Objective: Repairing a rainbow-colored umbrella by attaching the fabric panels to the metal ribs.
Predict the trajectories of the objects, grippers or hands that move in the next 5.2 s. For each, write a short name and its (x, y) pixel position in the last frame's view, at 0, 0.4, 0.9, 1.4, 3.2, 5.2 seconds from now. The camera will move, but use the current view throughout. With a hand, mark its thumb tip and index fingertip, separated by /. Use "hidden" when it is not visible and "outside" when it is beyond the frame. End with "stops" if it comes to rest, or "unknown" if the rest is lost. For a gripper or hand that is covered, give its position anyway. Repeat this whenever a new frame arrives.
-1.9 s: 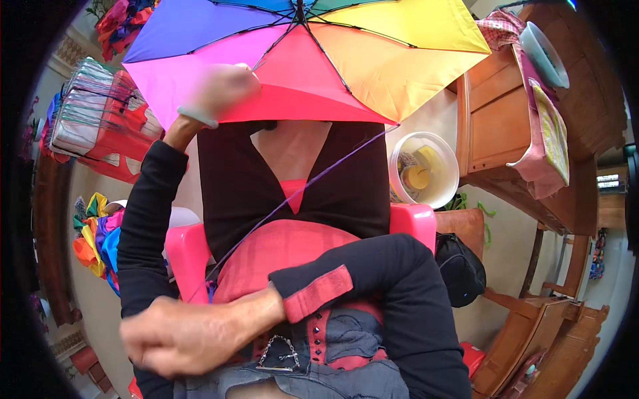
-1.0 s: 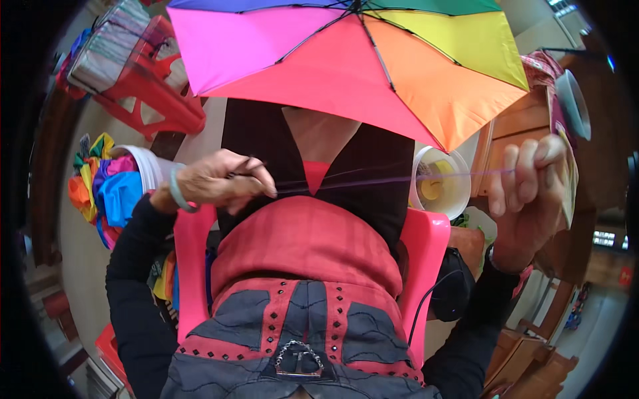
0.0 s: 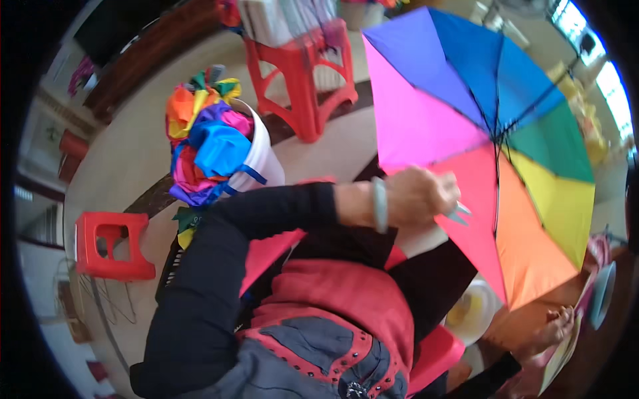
rainbow umbrella: (489, 150) (489, 150) (479, 113) (576, 54) hidden (422, 203)
small metal thread snips: (457, 212) (422, 221) (407, 229) (474, 130) hidden hidden
left hand: (442, 203)/(441, 200) (413, 218)/(411, 216) (399, 227)/(396, 223) (487, 144)/(476, 162) (513, 75)/(479, 26) (414, 164)/(433, 157)
right hand: (567, 310)/(569, 306) (564, 139)/(571, 132) (539, 92)/(536, 89) (599, 79)/(597, 70) (564, 31)/(537, 10) (473, 218)/(464, 212)

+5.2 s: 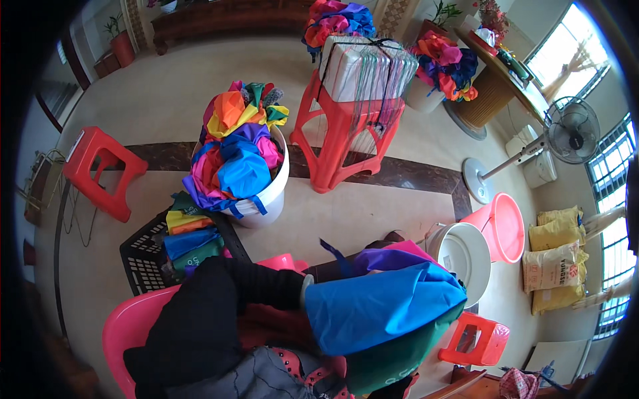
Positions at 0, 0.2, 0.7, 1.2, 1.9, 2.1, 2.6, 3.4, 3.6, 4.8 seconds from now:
rainbow umbrella: (384, 309) (385, 295) (397, 313) (276, 139) (160, 205) (170, 230) (175, 241) (185, 243) (173, 240) (173, 240)
left hand: (394, 288)/(411, 285) (400, 280)/(418, 280) (388, 324)/(407, 300) (242, 163)/(252, 126) (148, 204)/(148, 194) (161, 227)/(169, 224) (190, 248)/(193, 256) (189, 239)/(186, 234) (168, 251)/(167, 244) (275, 111)/(273, 100)
right hand: (419, 331)/(414, 324) (423, 323)/(414, 314) (437, 339)/(435, 320) (447, 248)/(446, 238) (429, 234)/(429, 234) (424, 232)/(424, 232) (413, 241)/(413, 241) (392, 246)/(390, 247) (397, 255)/(394, 256) (398, 278)/(396, 280)

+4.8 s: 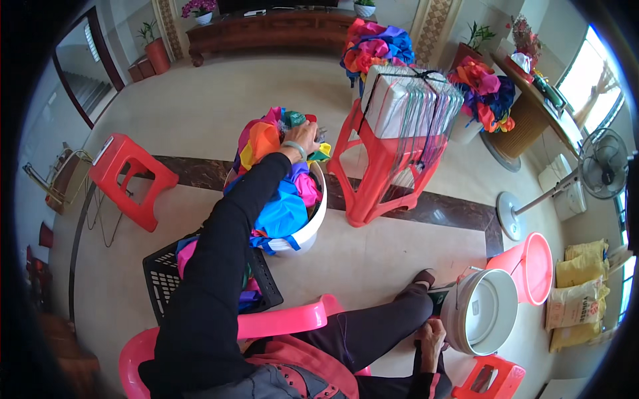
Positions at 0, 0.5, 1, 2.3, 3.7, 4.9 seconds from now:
rainbow umbrella: (298, 128) (323, 139) (438, 239) (580, 310) hidden (489, 310)
left hand: (315, 143)/(313, 130) (292, 146)/(288, 126) (415, 218)/(420, 191) (454, 364)/(472, 350) outside (375, 370)/(374, 360)
right hand: (427, 322)/(424, 323) (429, 320)/(426, 322) (418, 314)/(418, 306) (556, 335)/(560, 321) unknown

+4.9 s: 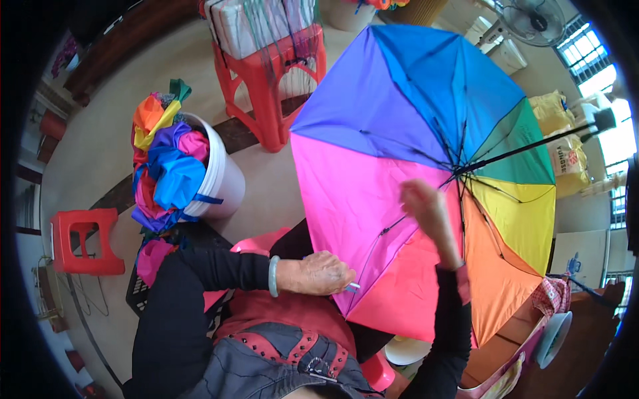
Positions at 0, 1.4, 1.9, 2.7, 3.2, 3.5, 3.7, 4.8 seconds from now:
rainbow umbrella: (439, 180) (446, 191) (444, 185) (445, 186) (444, 187) (437, 190) (436, 195) (443, 194)
small metal thread snips: (351, 286) (320, 246) (311, 249) (310, 248) (303, 171) (300, 123) (300, 144) (310, 239)
left hand: (344, 287)/(338, 277) (325, 242)/(329, 233) (309, 239)/(317, 234) (310, 243)/(313, 237) (312, 164)/(328, 153) (292, 130)/(306, 123) (289, 151)/(300, 149) (307, 242)/(310, 236)
right hand: (406, 194)/(402, 189) (346, 239)/(341, 233) (389, 285)/(390, 284) (345, 254)/(346, 250) (450, 277)/(451, 281) (343, 177)/(342, 165) (317, 164)/(317, 156) (346, 257)/(348, 248)

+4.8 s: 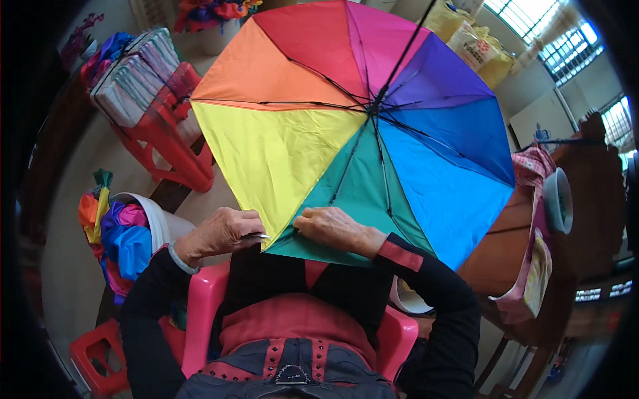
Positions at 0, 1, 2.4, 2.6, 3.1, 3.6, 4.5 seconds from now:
rainbow umbrella: (364, 130) (353, 105) stops
small metal thread snips: (258, 236) (258, 222) (133, 182) (153, 193) (202, 217) (253, 238) hidden
left hand: (257, 240)/(256, 234) (276, 234)/(282, 224) (149, 180)/(154, 183) (112, 134)/(117, 137) (116, 132)/(122, 134) (255, 231)/(274, 228) (298, 263)/(301, 256)
right hand: (306, 236)/(303, 227) (322, 283)/(322, 277) (403, 96)/(390, 94) (413, 32)/(400, 23) (136, 133)/(135, 132) (116, 91)/(117, 92) (117, 84)/(118, 82)

